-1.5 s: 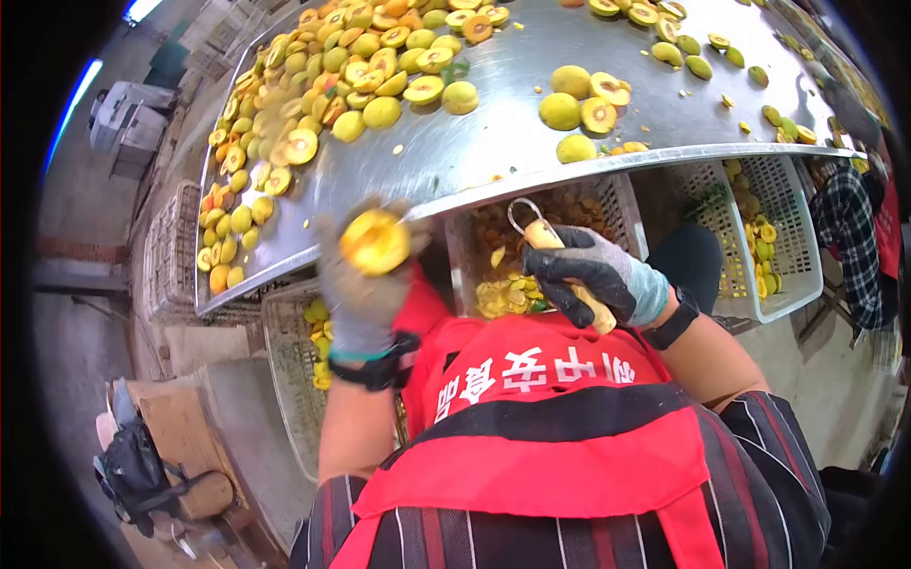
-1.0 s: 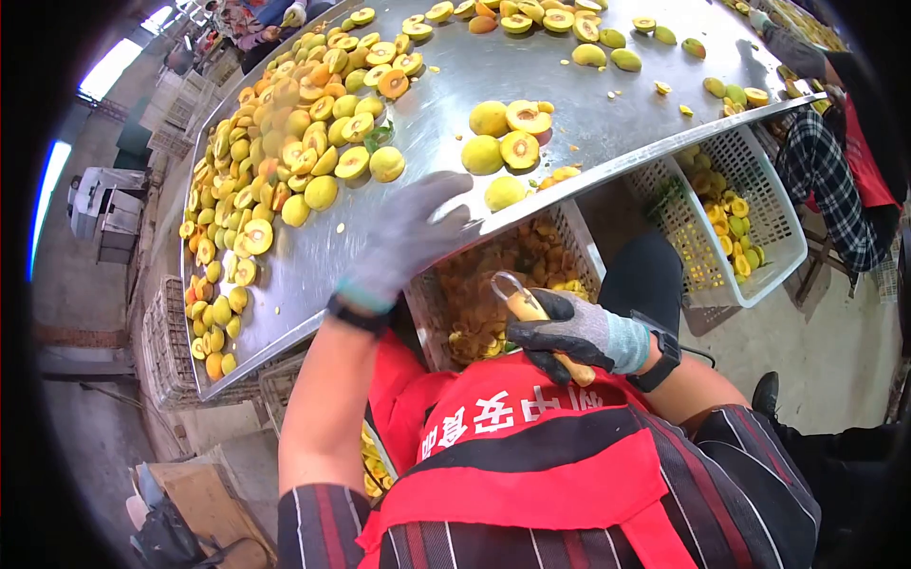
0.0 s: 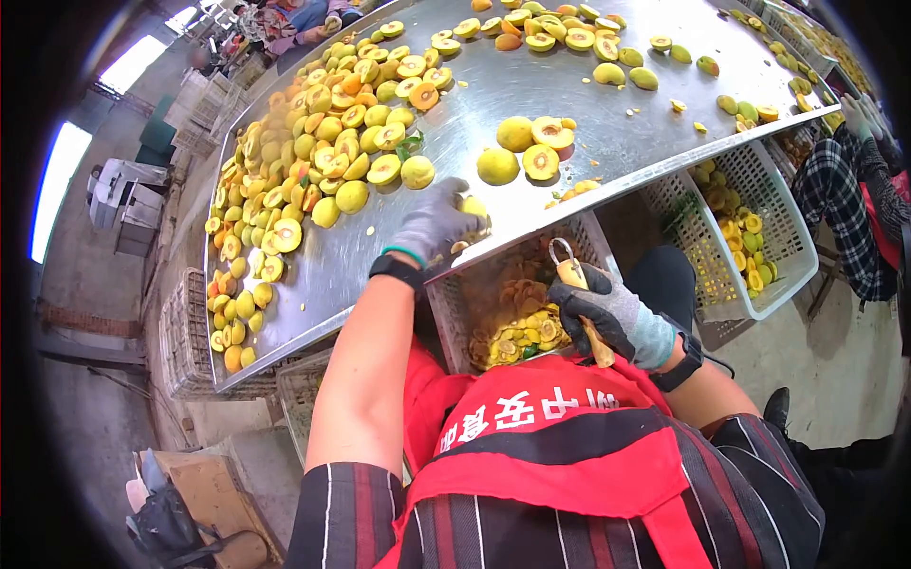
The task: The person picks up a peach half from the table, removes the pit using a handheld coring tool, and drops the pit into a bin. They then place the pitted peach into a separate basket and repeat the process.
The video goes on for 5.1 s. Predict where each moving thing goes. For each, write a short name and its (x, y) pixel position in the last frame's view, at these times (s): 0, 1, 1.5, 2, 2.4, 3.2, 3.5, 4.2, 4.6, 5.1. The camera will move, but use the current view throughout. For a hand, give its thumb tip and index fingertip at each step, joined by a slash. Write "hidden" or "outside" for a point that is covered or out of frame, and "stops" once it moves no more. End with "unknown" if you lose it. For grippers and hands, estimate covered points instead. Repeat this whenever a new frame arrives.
wooden-handled coring tool: (581, 299) (474, 310) (490, 341) (577, 317) (580, 313) (497, 264) (481, 280) (471, 310) (469, 325) (442, 370)
yellow peach half: (471, 213) (445, 286) (447, 287) (349, 347) hidden hidden hidden hidden hidden hidden
yellow peach half: (497, 166) (497, 166) (497, 166) (497, 166) (497, 166) (441, 257) (438, 272) (444, 290) (446, 303) (416, 311)
left hand: (467, 227)/(467, 204) (409, 254)/(453, 253) (414, 263)/(453, 244) (338, 336)/(348, 326) (485, 173)/(476, 139) (389, 238)/(445, 218) (398, 258)/(430, 232) (420, 264)/(449, 253) (425, 279)/(454, 272) (437, 302)/(446, 293)
right hand: (556, 291)/(556, 294) (465, 342)/(474, 315) (471, 311)/(465, 352) (567, 299)/(554, 326) (565, 307)/(557, 329) (486, 287)/(505, 264) (468, 305)/(482, 280) (464, 341)/(462, 318) (475, 352)/(467, 328) (433, 388)/(443, 377)

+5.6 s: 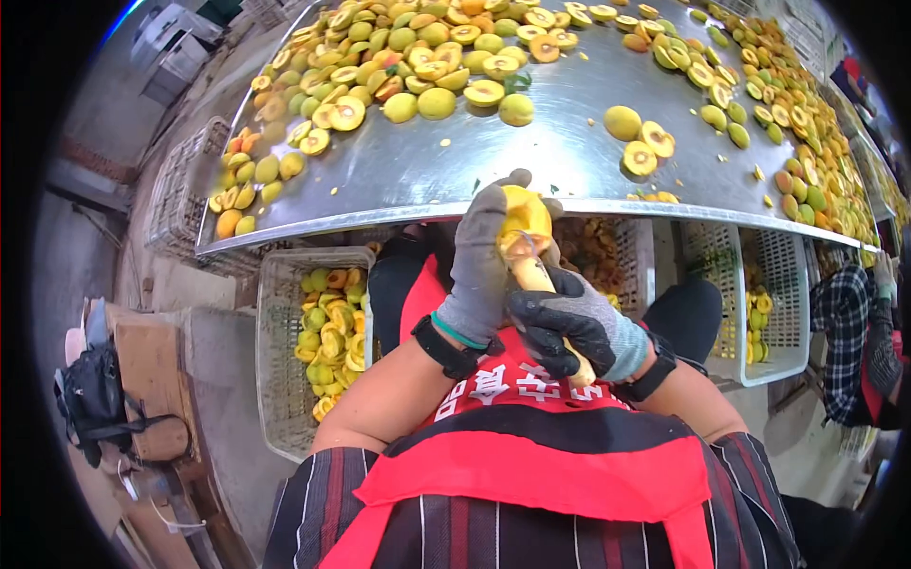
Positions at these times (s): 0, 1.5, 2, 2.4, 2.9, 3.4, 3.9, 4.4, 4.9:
wooden-handled coring tool: (544, 296) (657, 256) (603, 256) (580, 265) (560, 274) (577, 278) (560, 273) (611, 308) (616, 301)
yellow peach half: (639, 158) (613, 224) (563, 230) (561, 237) (562, 240) (562, 248) (574, 247) (575, 244) (508, 230)
left hand: (526, 207)/(542, 185) (625, 190)/(636, 196) (543, 180)/(591, 196) (549, 183)/(588, 208) (562, 183)/(588, 222) (586, 193)/(591, 246) (596, 214)/(597, 242) (570, 199)/(597, 218) (475, 183)/(532, 192)
right hand: (517, 308)/(521, 313) (662, 224)/(637, 228) (587, 272)/(603, 260) (559, 288)/(568, 268) (551, 304)/(557, 283) (557, 303)/(559, 277) (542, 291)/(544, 294) (592, 290)/(589, 320) (609, 278)/(594, 300)

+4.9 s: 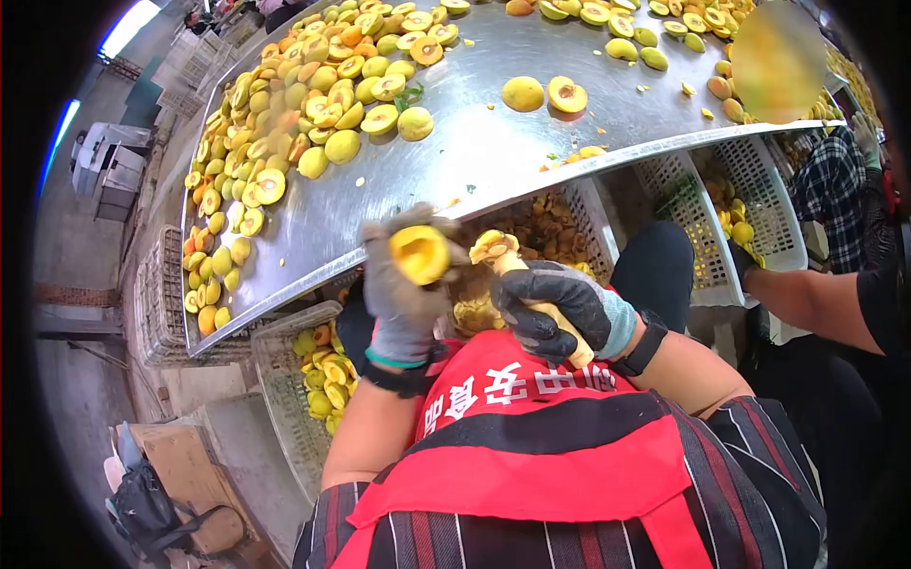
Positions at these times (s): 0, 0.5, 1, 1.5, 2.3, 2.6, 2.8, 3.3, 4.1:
wooden-handled coring tool: (532, 294) (568, 272) (577, 263) (524, 214) (503, 265) (490, 285) (474, 293) (467, 325) (473, 324)
yellow peach half: (522, 94) (522, 94) (496, 117) (475, 204) (474, 232) (449, 242) (433, 260) (423, 274) (438, 277)
left hand: (365, 227)/(424, 212) (446, 120)/(432, 102) (516, 122)/(494, 105) (436, 175)/(482, 152) (464, 194)/(484, 179) (445, 235)/(455, 213) (433, 255)/(437, 245) (424, 273)/(425, 267) (397, 252)/(435, 234)
right hand: (516, 274)/(509, 301) (564, 221)/(550, 283) (569, 216)/(551, 266) (508, 232)/(525, 216) (478, 292)/(478, 286) (479, 315)/(475, 300) (473, 316)/(464, 287) (457, 344)/(459, 334) (449, 325)/(469, 341)

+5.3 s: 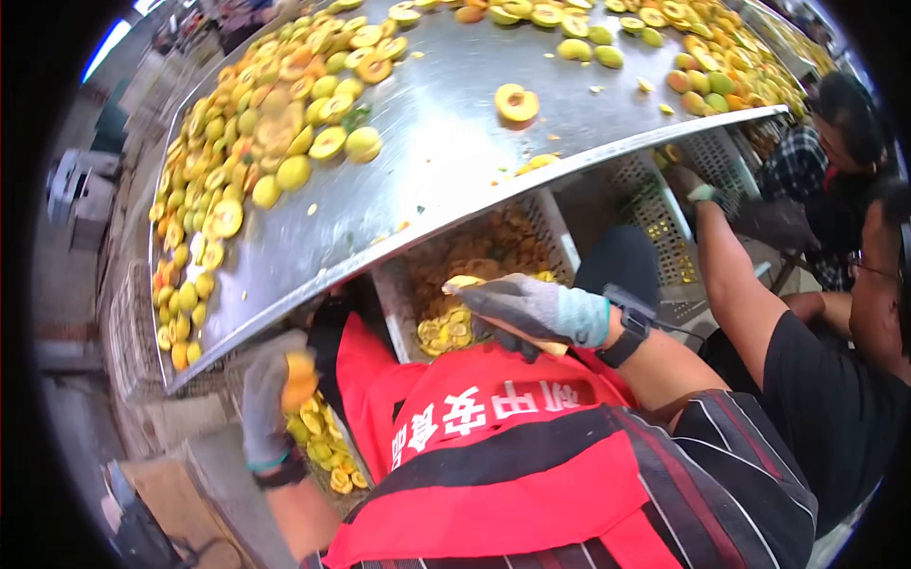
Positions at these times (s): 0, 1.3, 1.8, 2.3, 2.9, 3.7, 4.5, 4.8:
wooden-handled coring tool: (501, 313) (528, 232) (487, 251) (462, 285) (426, 293) (430, 320) (419, 313) (427, 327)
orange-yellow peach half: (517, 104) (451, 204) (434, 280) (408, 278) (395, 290) (400, 292) (403, 286) (408, 298)
left hand: (281, 359)/(298, 341) (447, 206)/(436, 203) (386, 259)/(445, 240) (341, 263)/(402, 234) (358, 284)/(387, 248) (372, 265)/(414, 254) (376, 261)/(403, 250) (392, 264)/(419, 264)
right hand: (467, 294)/(481, 328) (499, 231)/(499, 227) (452, 270)/(461, 246) (446, 310)/(467, 290) (412, 321)/(424, 301) (405, 345)/(422, 354) (397, 331)/(406, 338) (406, 355)/(417, 363)

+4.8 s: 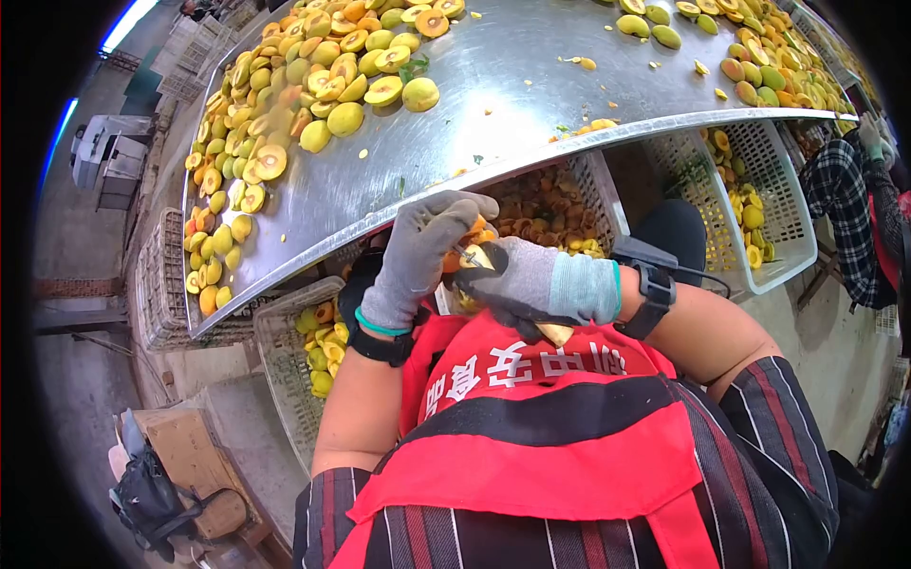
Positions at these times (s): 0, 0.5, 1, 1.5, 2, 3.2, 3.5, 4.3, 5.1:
wooden-handled coring tool: (487, 267) (509, 290) (497, 296) (504, 286) (508, 116) (327, 45) (335, 85) (303, 100) (380, 33)
orange-yellow peach half: (467, 239) (462, 221) (460, 229) (379, 229) hidden hidden hidden hidden hidden
heap of peach halves: (342, 65) (342, 65) (342, 65) (342, 65) (342, 65) (336, 131) (334, 179) (352, 174) (365, 169)
left hand: (459, 199)/(483, 203) (461, 198)/(482, 187) (406, 211)/(465, 182) (311, 231)/(372, 190) (253, 345)/(250, 336) (273, 111)/(268, 97) (262, 169)/(269, 142) (281, 131)/(288, 111) (267, 177)/(259, 163)
right hand: (463, 294)/(472, 305) (464, 263)/(477, 294) (459, 261)/(468, 300) (486, 258)/(489, 296) (493, 125)/(503, 119) (332, 52)/(326, 53) (320, 88)/(321, 94) (296, 111)/(303, 109) (371, 42)/(384, 38)

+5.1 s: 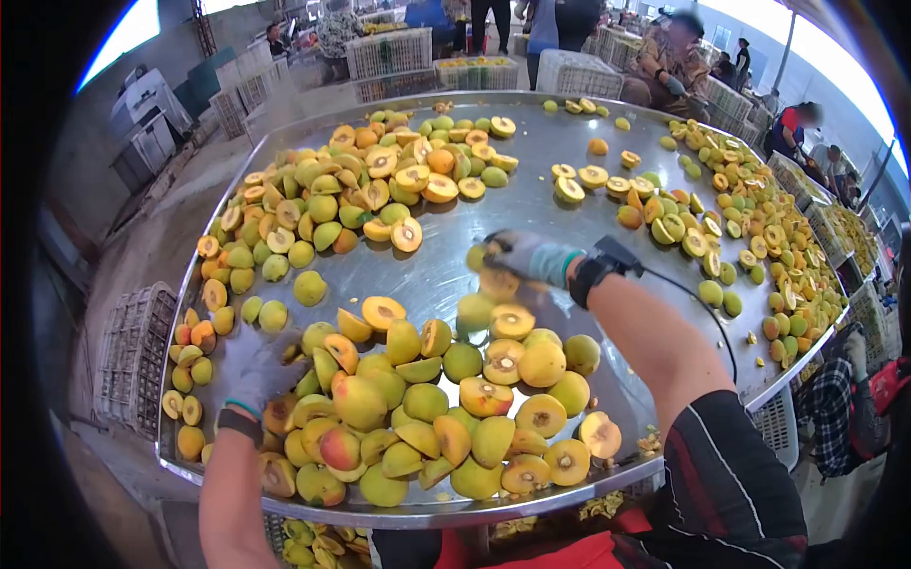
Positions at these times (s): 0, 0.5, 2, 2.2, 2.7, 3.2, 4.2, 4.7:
wooden-handled coring tool: (495, 248) (512, 341) outside outside outside outside outside outside
yellow peach half: hidden (307, 391) outside outside outside outside hidden hidden
yellow peach half: (525, 475) (525, 475) (525, 475) (525, 475) (525, 475) (525, 475) (525, 475) (543, 467)
left hand: (307, 365)/(297, 334) (317, 413)/(306, 357) outside/(594, 562) outside/(591, 566) outside outside/(613, 562) (442, 568)/(426, 544) (545, 483)/(554, 451)
right hand: (486, 259)/(493, 252) (495, 374)/(494, 334) outside outside outside outside (671, 544)/outside (678, 542)/outside

